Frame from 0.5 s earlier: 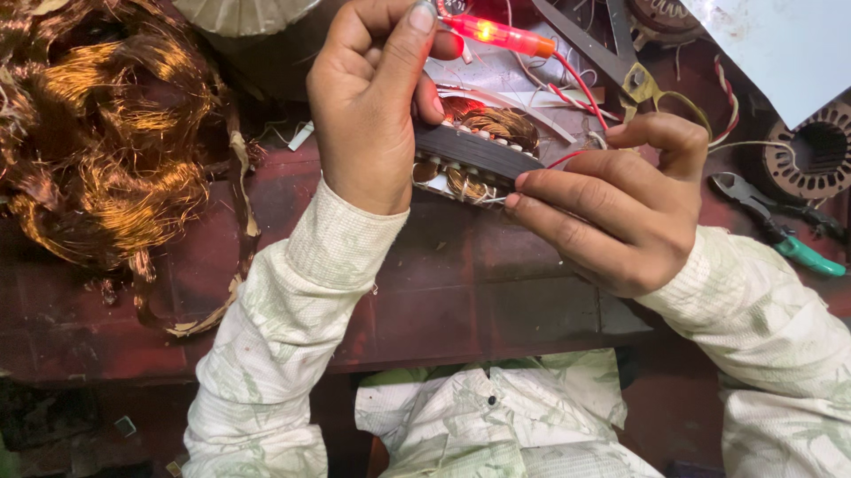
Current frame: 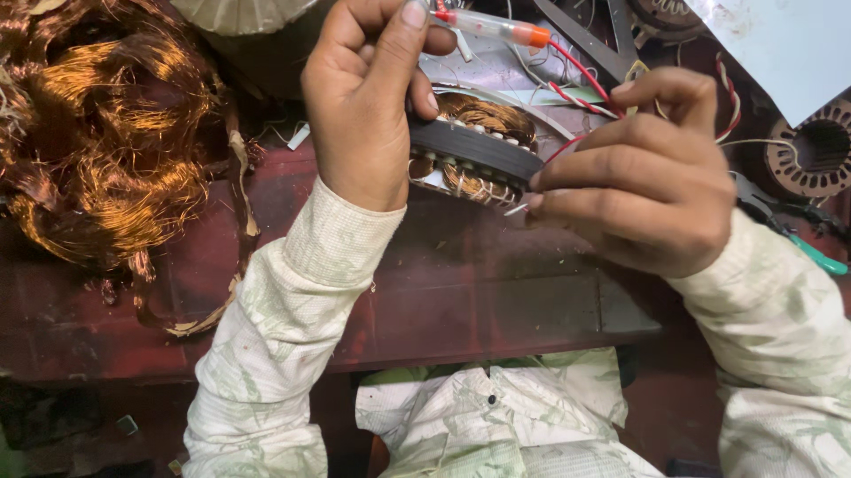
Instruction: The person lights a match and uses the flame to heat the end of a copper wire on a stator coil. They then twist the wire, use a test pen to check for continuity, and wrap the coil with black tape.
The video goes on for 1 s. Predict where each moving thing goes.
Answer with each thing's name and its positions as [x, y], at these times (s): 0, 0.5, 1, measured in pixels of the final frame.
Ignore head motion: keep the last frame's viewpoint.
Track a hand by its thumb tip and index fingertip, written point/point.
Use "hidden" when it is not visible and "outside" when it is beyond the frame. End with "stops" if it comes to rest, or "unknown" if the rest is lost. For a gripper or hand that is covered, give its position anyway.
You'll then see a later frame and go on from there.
right hand: [537, 211]/[546, 198] [558, 205]/[555, 202] [538, 198]/[550, 188]

